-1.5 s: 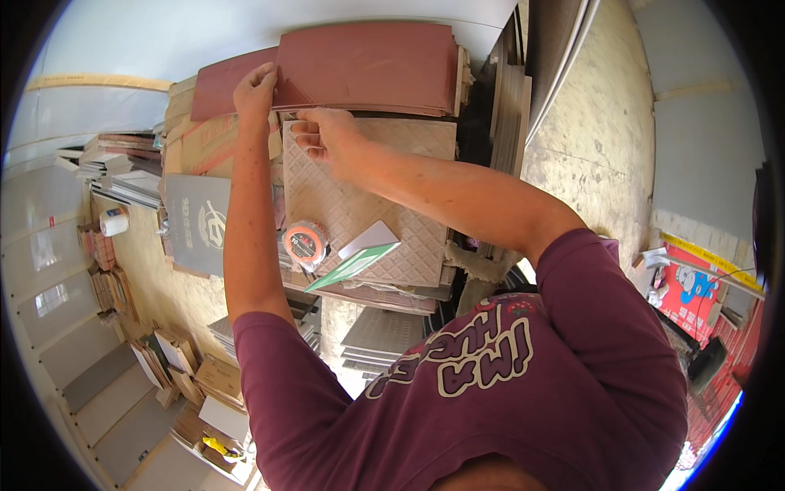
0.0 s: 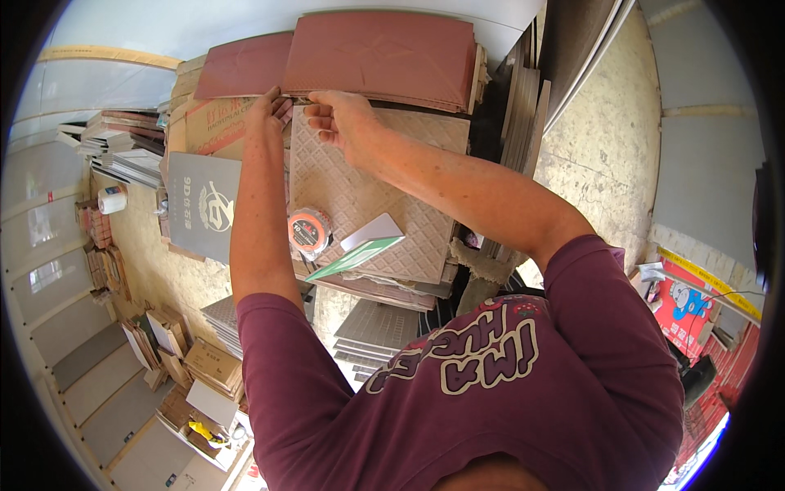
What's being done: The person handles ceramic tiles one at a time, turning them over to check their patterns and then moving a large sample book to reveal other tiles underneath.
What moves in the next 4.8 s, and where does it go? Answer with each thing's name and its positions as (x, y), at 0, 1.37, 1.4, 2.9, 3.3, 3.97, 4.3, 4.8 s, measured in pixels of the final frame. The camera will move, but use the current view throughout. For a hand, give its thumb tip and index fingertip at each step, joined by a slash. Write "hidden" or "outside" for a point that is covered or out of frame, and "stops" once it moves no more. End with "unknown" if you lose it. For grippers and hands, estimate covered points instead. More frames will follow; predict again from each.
reddish-brown ceramic tile: (249, 68) (239, 73) (239, 74) (197, 111) (240, 157) (289, 89) (305, 77) (347, 70)
left hand: (276, 86)/(278, 90) (273, 94)/(266, 109) (273, 94)/(266, 110) (184, 165)/(187, 151) (194, 244)/(196, 222) (206, 134)/(208, 120) (219, 102)/(219, 89) (262, 67)/(266, 57)
right hand: (319, 94)/(314, 100) (324, 89)/(317, 93) (324, 90)/(316, 94) (314, 88)/(309, 93) (281, 91)/(269, 102) (318, 92)/(313, 90) (329, 87)/(330, 89) (292, 128)/(292, 134)

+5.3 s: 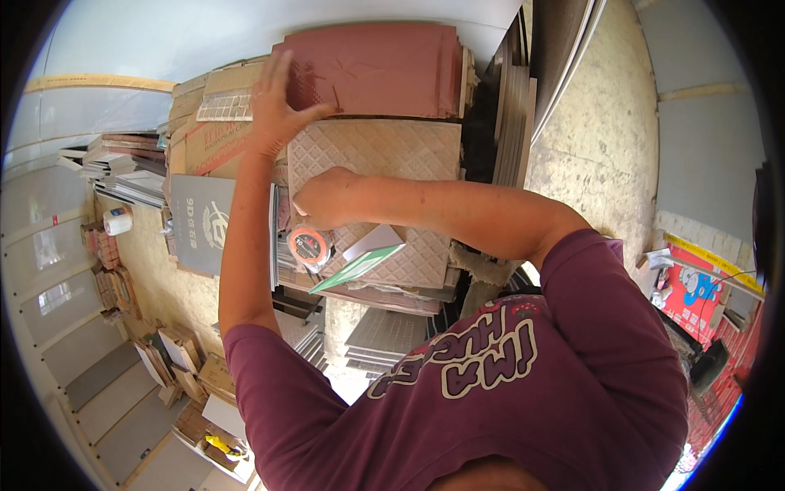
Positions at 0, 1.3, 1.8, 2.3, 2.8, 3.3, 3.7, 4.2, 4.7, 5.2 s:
large grey sample book: (217, 226) (217, 226) (217, 226) (217, 226) (220, 234) (216, 238) (207, 259) (225, 339) (285, 394) (317, 420)
left hand: (323, 102)/(289, 50) (258, 116)/(258, 116) (262, 100)/(257, 105) (187, 202)/(183, 195) (233, 268)/(239, 262) (220, 262)/(227, 248) (214, 286)/(219, 268) (243, 368)/(243, 345) (292, 398)/(296, 361) (309, 412)/(312, 375)
right hand: (313, 220)/(316, 211) (312, 196)/(316, 188) (312, 193)/(315, 188) (310, 179)/(312, 174) (309, 183)/(310, 178) (307, 179)/(309, 175) (302, 172)/(302, 167) (239, 244)/(236, 220) (320, 382)/(307, 351) (361, 407)/(335, 366)

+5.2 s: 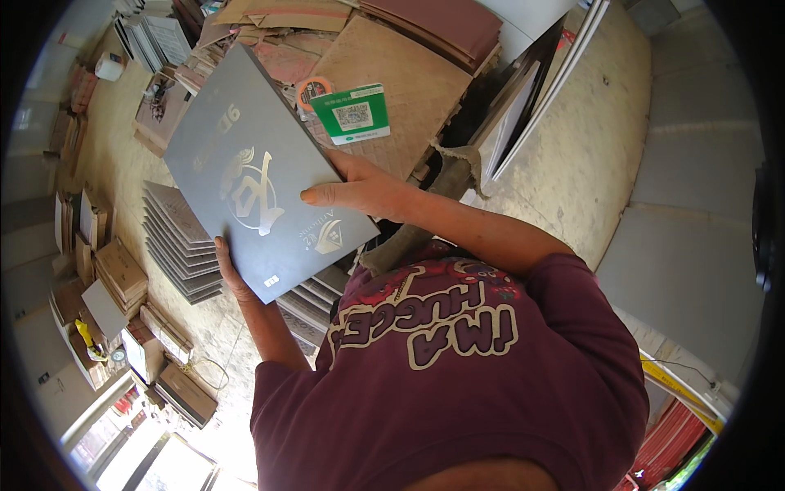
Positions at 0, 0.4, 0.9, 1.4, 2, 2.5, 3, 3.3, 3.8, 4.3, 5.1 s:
large grey sample book: (258, 182) (256, 205) (273, 232) (303, 255) (306, 248) (298, 255) (280, 318) (294, 324) (302, 323) (279, 311) (297, 330)
left hand: (218, 238)/(241, 209) (224, 255)/(246, 228) (250, 274)/(266, 251) (287, 287)/(303, 269) (298, 282)/(311, 268) (287, 275)/(302, 267) (277, 338)/(288, 327) (297, 346)/(309, 334) (315, 346)/(320, 333) (307, 334)/(310, 317) (297, 364)/(303, 348)
right hand: (308, 198)/(297, 163) (311, 214)/(297, 183) (326, 222)/(314, 205) (339, 219)/(335, 218) (334, 228)/(330, 220) (327, 226)/(325, 218) (295, 315)/(302, 300) (308, 329)/(317, 313) (286, 303)/(294, 305) (303, 317)/(300, 307) (287, 298)/(300, 307)

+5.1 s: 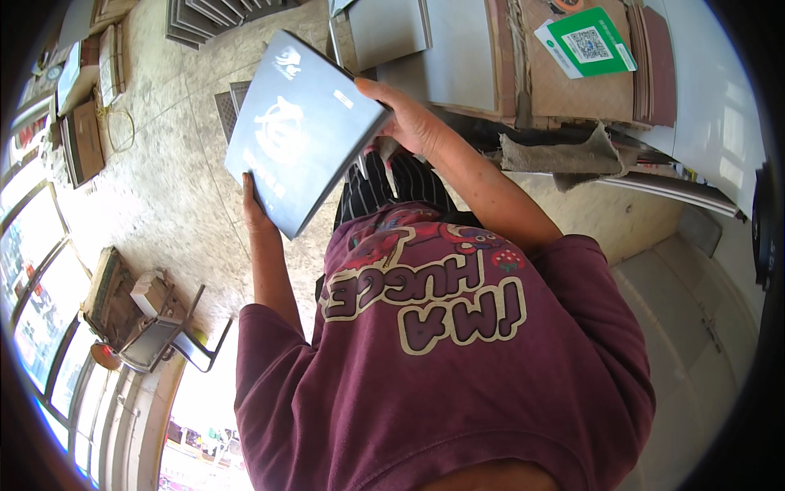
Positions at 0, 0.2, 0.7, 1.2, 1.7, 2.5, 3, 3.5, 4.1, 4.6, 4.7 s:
large grey sample book: (294, 133) (274, 132) (291, 130) (307, 119) (305, 107) (300, 109) (297, 110) (286, 115) (216, 160) (229, 135) (231, 133)
left hand: (245, 173)/(262, 159) (253, 186)/(266, 169) (279, 181)/(290, 168) (295, 167)/(306, 154) (307, 152)/(321, 150) (301, 151)/(318, 163) (304, 156)/(309, 151) (298, 163)/(300, 152) (233, 193)/(232, 187) (240, 164)/(239, 160) (243, 162)/(242, 158)
right hand: (364, 85)/(344, 110) (319, 116)/(308, 107) (310, 137)/(321, 125) (331, 121)/(334, 113) (334, 108)/(342, 98) (337, 112)/(351, 100) (330, 114)/(347, 106) (315, 121)/(328, 107) (325, 142)/(324, 134) (332, 144)/(330, 137) (332, 145)/(329, 137)

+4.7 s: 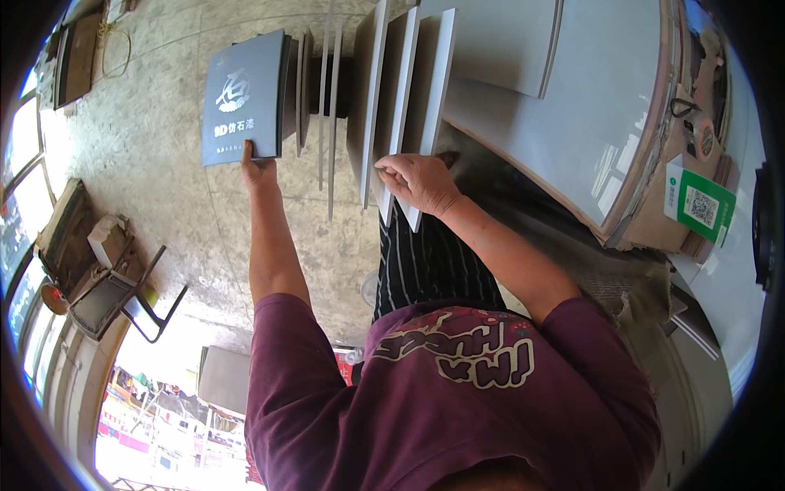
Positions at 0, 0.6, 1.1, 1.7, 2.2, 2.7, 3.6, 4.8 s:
large grey sample book: (240, 99) (249, 98) (250, 98) (276, 99) stops
left hand: (247, 142)/(246, 136) (263, 140)/(266, 138) (260, 137)/(269, 137) (281, 141)/(256, 139) (409, 139)/(397, 111) (583, 244)/(602, 199) (608, 307)/(617, 291) (598, 294)/(610, 274)
right hand: (388, 176)/(389, 166) (391, 176)/(389, 168) (389, 174)/(387, 168) (382, 166)/(383, 154) (453, 119)/(418, 136) (702, 301)/(679, 263) (682, 232)/(665, 216) (676, 228)/(659, 206)

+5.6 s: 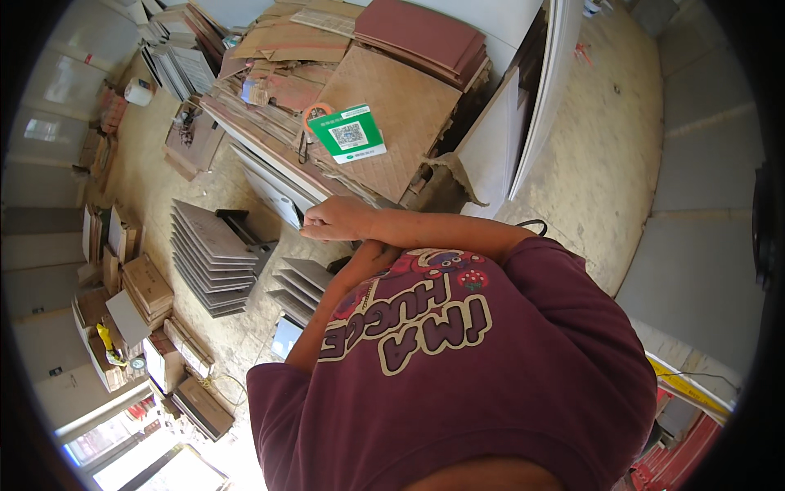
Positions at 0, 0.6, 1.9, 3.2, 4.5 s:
reddish-brown ceramic tile: (422, 33) (422, 33) (422, 33) (417, 35) (378, 48)
left hand: (399, 246)/(404, 235) (400, 251)/(401, 236) (392, 250)/(399, 228) (358, 34)/(351, 38) (325, 53)/(325, 51)
right hand: (307, 233)/(316, 231) (300, 231)/(309, 234) (382, 33)/(376, 39) (438, 38)/(460, 30) (409, 42)/(423, 32)

